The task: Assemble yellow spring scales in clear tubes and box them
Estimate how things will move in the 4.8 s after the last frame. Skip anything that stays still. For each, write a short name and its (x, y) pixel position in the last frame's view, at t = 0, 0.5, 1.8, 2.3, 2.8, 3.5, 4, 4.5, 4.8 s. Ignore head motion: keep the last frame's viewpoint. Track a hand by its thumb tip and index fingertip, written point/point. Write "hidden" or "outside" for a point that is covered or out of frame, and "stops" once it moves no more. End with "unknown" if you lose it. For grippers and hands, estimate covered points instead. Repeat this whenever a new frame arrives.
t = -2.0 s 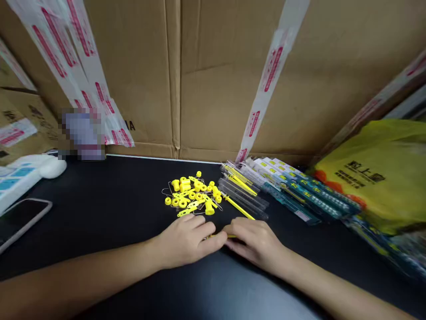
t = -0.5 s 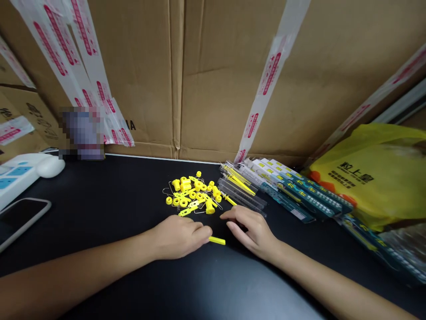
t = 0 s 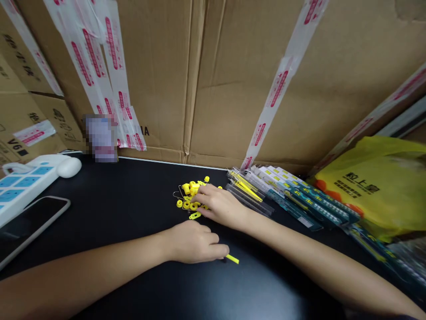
yellow scale rod with spring: (229, 257) (220, 229) (213, 230) (215, 225) (219, 217) (217, 224) (218, 221) (210, 223) (209, 222)
yellow ring cap: hidden (207, 193) (223, 232) hidden hidden hidden hidden hidden hidden
metal wire hook: hidden hidden hidden hidden hidden hidden (233, 201) (223, 228) (223, 226)
left hand: (221, 254)/(218, 250) (217, 231)/(214, 231) (220, 241)/(224, 221) (217, 229)/(215, 228) (214, 220)/(220, 217) (215, 225)/(217, 226) (214, 223)/(219, 222) (218, 224)/(218, 228) (218, 224)/(212, 234)
right hand: (197, 208)/(194, 204) (207, 200)/(205, 192) (225, 241)/(224, 229) (228, 231)/(229, 232) (236, 221)/(234, 222) (231, 213)/(233, 212) (236, 205)/(236, 210) (229, 225)/(230, 231) (227, 225)/(231, 231)

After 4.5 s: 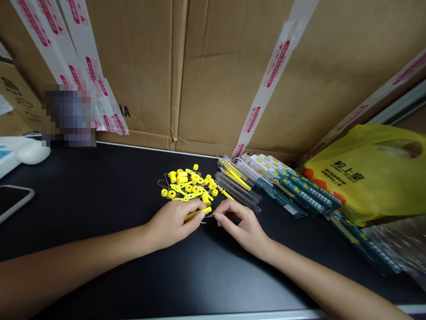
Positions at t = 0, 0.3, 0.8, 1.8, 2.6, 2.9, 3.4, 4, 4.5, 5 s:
yellow scale rod with spring: (196, 213) (195, 212) (195, 213) (205, 210) (205, 212) (206, 212) (206, 214) (205, 214) stops
left hand: (203, 214)/(203, 218) (204, 214)/(198, 223) (203, 216)/(197, 225) (202, 209)/(200, 222) (202, 211)/(200, 223) (202, 212)/(200, 225) (204, 213)/(197, 227) (203, 216)/(199, 228) (204, 219)/(203, 233) (204, 218)/(203, 230)

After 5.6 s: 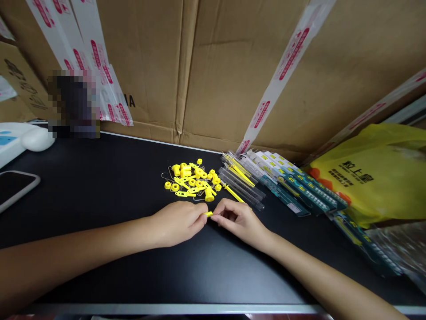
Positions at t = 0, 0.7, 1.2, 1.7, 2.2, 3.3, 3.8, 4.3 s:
left hand: (205, 216)/(199, 224) (205, 215)/(200, 224) (205, 215)/(200, 222) (206, 216)/(200, 225) (205, 214)/(200, 221) (205, 215)/(201, 219) (205, 216)/(203, 217) (208, 217)/(212, 217)

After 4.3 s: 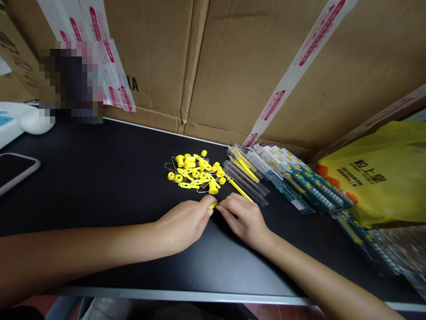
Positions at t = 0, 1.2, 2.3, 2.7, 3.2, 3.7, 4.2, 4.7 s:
left hand: (211, 210)/(214, 209) (210, 209)/(207, 219) (212, 210)/(205, 221) (213, 210)/(204, 221) (213, 210)/(206, 223) (211, 212)/(210, 215) (213, 212)/(210, 219) (216, 210)/(218, 215)
right hand: (219, 207)/(222, 217) (219, 207)/(220, 214) (217, 215)/(222, 222) (216, 218)/(221, 223) (219, 212)/(220, 219) (218, 210)/(224, 220) (218, 207)/(224, 219) (219, 204)/(224, 216)

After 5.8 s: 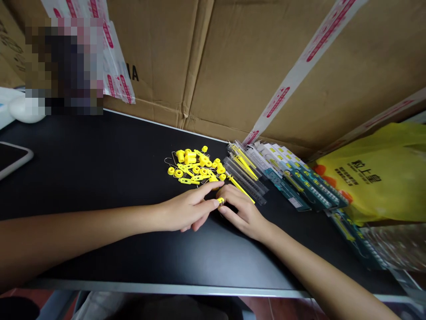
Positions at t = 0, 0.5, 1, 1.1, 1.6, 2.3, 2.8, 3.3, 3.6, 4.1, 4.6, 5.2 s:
yellow scale rod with spring: (220, 201) (209, 200) (211, 180) (209, 182) (205, 184) (210, 190) (210, 199) (213, 203) (215, 197) (219, 200) (204, 191) (204, 191)
yellow ring cap: hidden (198, 203) (219, 197) (216, 198) (207, 204) (197, 209) (189, 213) hidden hidden hidden hidden hidden
metal wire hook: hidden hidden hidden hidden (211, 221) (175, 221) (171, 223) (164, 229) (184, 227) stops
flat yellow hanger tab: hidden hidden hidden hidden hidden hidden hidden hidden hidden hidden (222, 174) (217, 207)
left hand: (218, 200)/(220, 183) (211, 166)/(221, 177) (213, 176)/(215, 177) (210, 174)/(213, 177) (206, 171)/(208, 177) (218, 183)/(217, 193) (217, 201)/(217, 205) (222, 201)/(221, 206) (219, 198)/(217, 205) (224, 202)/(219, 207) (219, 195)/(212, 193) (223, 193)/(214, 201)
right hand: (218, 209)/(220, 211) (230, 188)/(230, 201) (222, 201)/(218, 210) (220, 207)/(213, 213) (217, 220)/(211, 222) (247, 178)/(242, 174) (239, 185)/(234, 183) (226, 188)/(225, 184) (218, 186)/(222, 185) (220, 182)/(224, 184) (227, 183)/(229, 186) (217, 203)/(218, 203)

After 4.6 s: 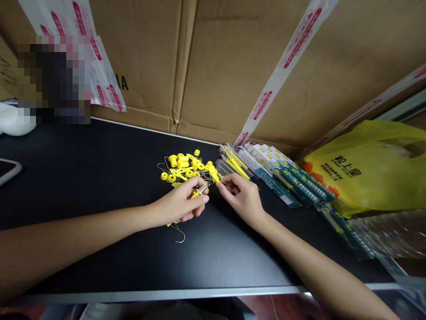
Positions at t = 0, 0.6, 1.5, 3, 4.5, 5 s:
yellow scale rod with spring: (196, 194) (196, 195) (204, 193) (201, 198) (208, 200) (210, 199)
flat yellow hanger tab: (214, 176) (209, 209) (226, 200) (220, 205) stops
right hand: (219, 185)/(221, 187) (209, 205)/(210, 205) (221, 192)/(228, 204) (216, 198)/(218, 211) (216, 198)/(219, 212) (215, 198)/(222, 214)

